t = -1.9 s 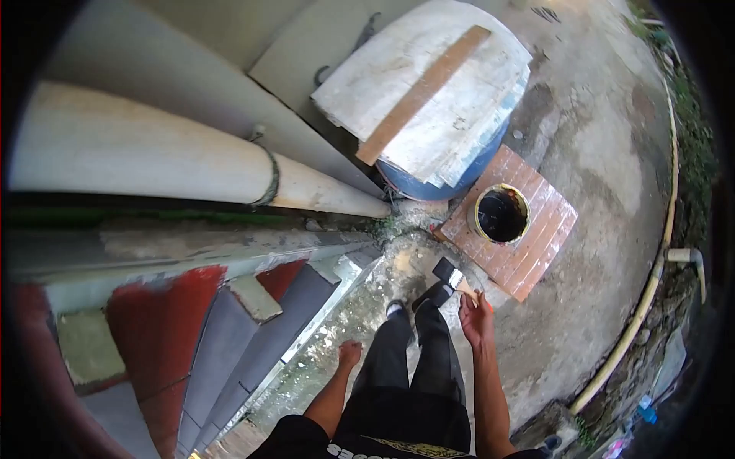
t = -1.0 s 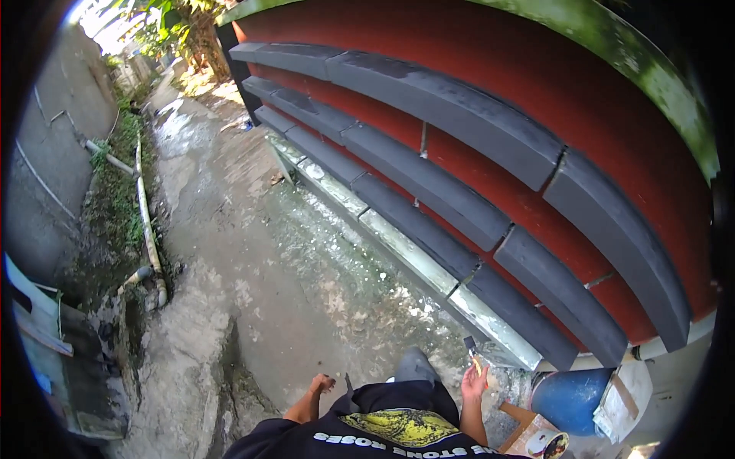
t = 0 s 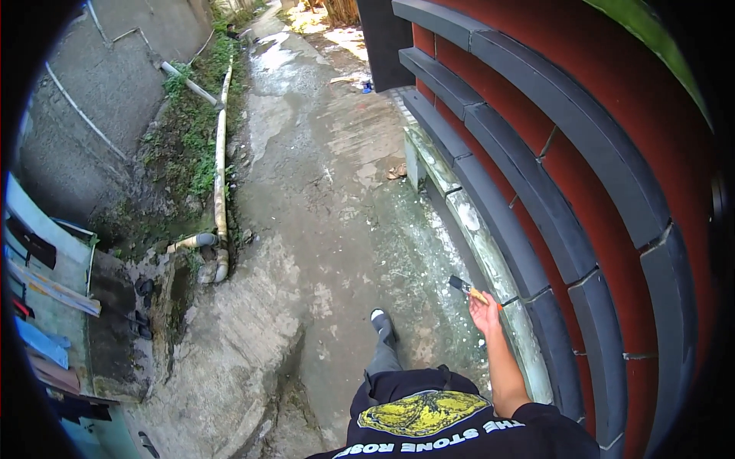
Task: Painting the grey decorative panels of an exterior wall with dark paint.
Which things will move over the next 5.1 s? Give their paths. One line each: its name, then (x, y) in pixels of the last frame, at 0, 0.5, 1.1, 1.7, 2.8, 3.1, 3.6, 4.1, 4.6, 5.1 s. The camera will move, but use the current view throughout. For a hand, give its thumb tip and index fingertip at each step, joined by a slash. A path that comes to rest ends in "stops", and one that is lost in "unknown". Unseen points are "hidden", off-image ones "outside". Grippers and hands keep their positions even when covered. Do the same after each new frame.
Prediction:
paintbrush with orange-tipped yellow handle: (474, 293) (461, 242) (412, 103) (423, 57) (445, 70) (431, 62) (428, 61) (422, 56) (419, 54) (429, 61)
left hand: (355, 381)/(355, 382) (315, 275)/(317, 277) (331, 204)/(330, 208) (390, 81)/(395, 78) (397, 80)/(406, 67) (401, 83)/(409, 66) stops
right hand: (486, 292)/(477, 293) (469, 243)/(464, 243) (411, 105)/(413, 105) (421, 54)/(425, 56) (446, 68)/(447, 70) (433, 60)/(433, 62) (430, 59)/(431, 61) (424, 53)/(425, 55) (420, 52)/(421, 54) (431, 58)/(430, 61)

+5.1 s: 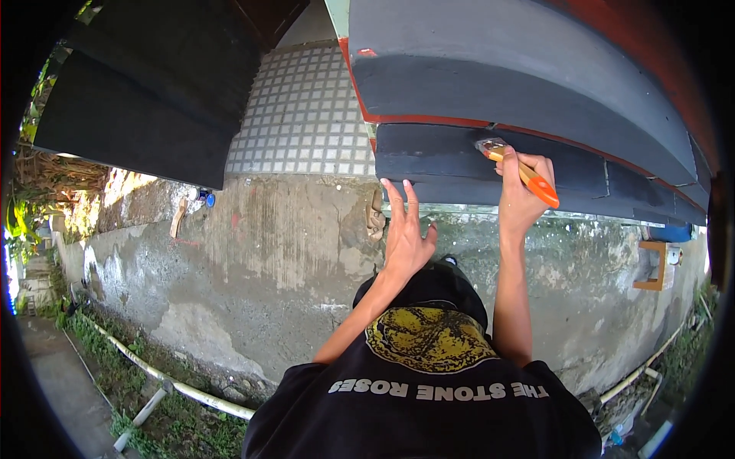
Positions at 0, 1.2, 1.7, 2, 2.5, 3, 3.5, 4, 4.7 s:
paintbrush with orange-tipped yellow handle: (510, 163) (453, 156) (467, 158) (462, 161) (513, 168) (521, 172) (502, 183) (547, 258) (560, 210)
left hand: (431, 226)/(404, 181) (426, 228)/(403, 184) (424, 228)/(403, 185) (424, 228)/(403, 187) (424, 227)/(406, 187) (427, 225)/(413, 188) (430, 222)/(422, 186) (441, 230)/(435, 192) (447, 226)/(443, 197)
right hand: (507, 151)/(510, 159) (455, 147)/(456, 150) (458, 149)/(458, 152) (464, 153)/(466, 156) (509, 157)/(508, 159) (515, 161)/(514, 164) (507, 179)/(508, 181) (557, 260)/(551, 256) (559, 209)/(560, 207)

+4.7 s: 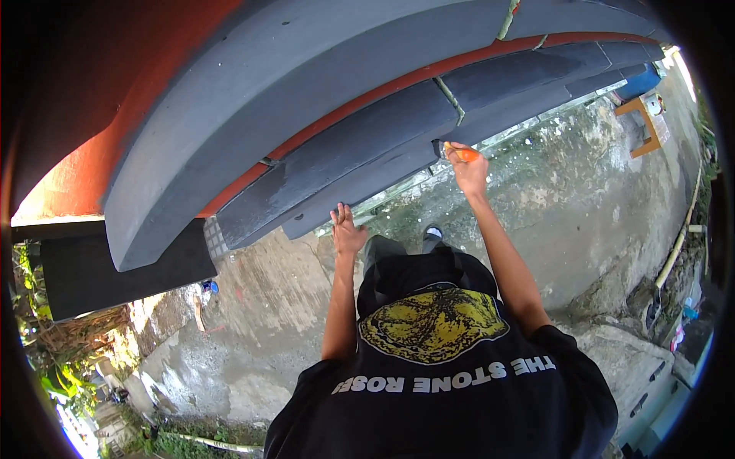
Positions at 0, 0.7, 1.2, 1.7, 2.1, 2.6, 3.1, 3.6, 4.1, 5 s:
paintbrush with orange-tipped yellow handle: (454, 151) (411, 173) (421, 164) (420, 167) (408, 174) (398, 167) (418, 161) (410, 163) (389, 179) hidden
left hand: (362, 228)/(345, 206) (344, 234)/(343, 212) stops
right hand: (450, 151)/(453, 148) (407, 176)/(407, 164) (420, 168)/(419, 155) (419, 167)/(417, 156) (410, 171)/(408, 161) (401, 169)/(400, 161) (417, 163)/(414, 157) (409, 164)/(410, 158) (391, 183)/(389, 176) (360, 188)/(363, 182)

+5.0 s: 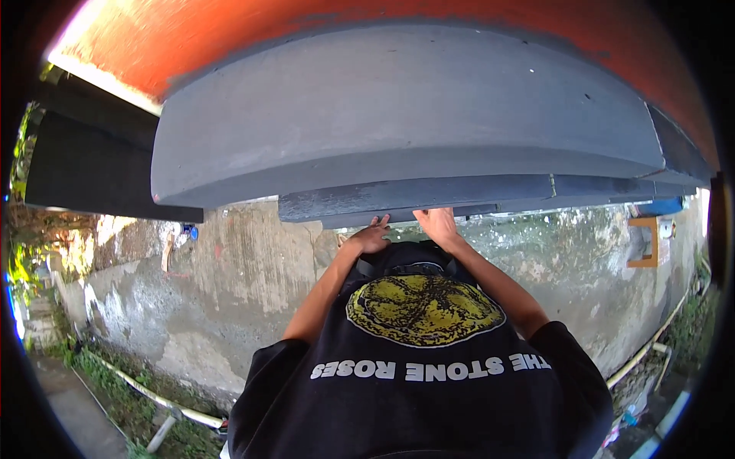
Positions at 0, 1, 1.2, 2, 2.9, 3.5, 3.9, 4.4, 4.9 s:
paintbrush with orange-tipped yellow handle: hidden (395, 208) (425, 200) (447, 200) (494, 204) (503, 204) (425, 216) (497, 206) (465, 201)
left hand: (389, 246)/(390, 232) (378, 232)/(362, 212) stops
right hand: (418, 209)/(422, 205) (396, 205)/(398, 203) (421, 201)/(424, 201) (448, 194)/(443, 197) (485, 204)/(482, 197) (499, 201)/(494, 198) (427, 213)/(422, 209) (493, 205)/(488, 199) (464, 195)/(460, 193)

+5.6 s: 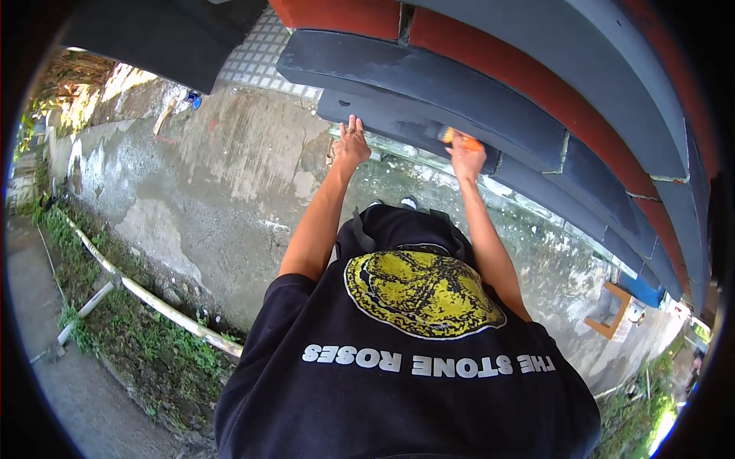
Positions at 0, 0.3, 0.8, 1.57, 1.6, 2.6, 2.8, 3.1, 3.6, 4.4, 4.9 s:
paintbrush with orange-tipped yellow handle: (456, 139) (517, 166) (528, 166) (519, 186) (518, 185) (476, 149) (522, 181) (476, 155) (481, 153) stops
right hand: (448, 131)/(448, 128) (517, 158)/(517, 161) (535, 159)/(536, 161) (521, 183)/(522, 182) (522, 182)/(522, 181) (477, 143)/(479, 141) (526, 176)/(524, 175) (480, 151)/(480, 153) (485, 150)/(486, 153) (479, 143)/(481, 142) (478, 144)/(480, 143)

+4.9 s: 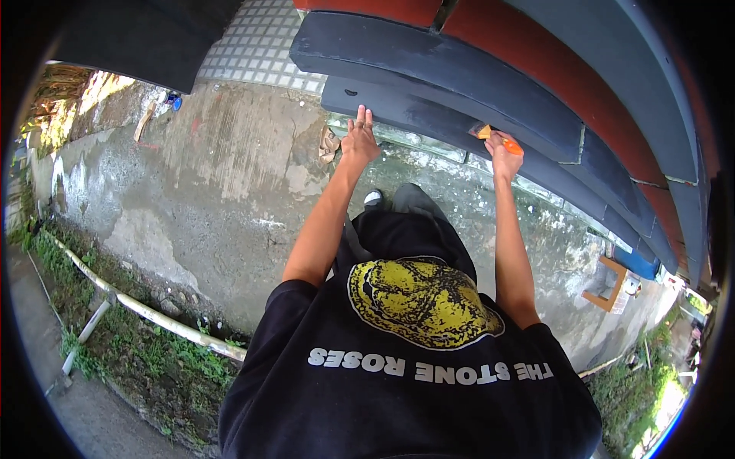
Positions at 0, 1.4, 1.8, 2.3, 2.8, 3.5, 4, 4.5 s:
paintbrush with orange-tipped yellow handle: (493, 137) (466, 122) (494, 138) (442, 122) (475, 148) (517, 157) (530, 158) (493, 135)
right hand: (490, 131)/(491, 130) (469, 117)/(476, 114) (489, 132)/(492, 128) (441, 120)/(441, 120) (471, 145)/(474, 142) (520, 155)/(519, 153) (528, 149)/(532, 148) (498, 130)/(502, 132)

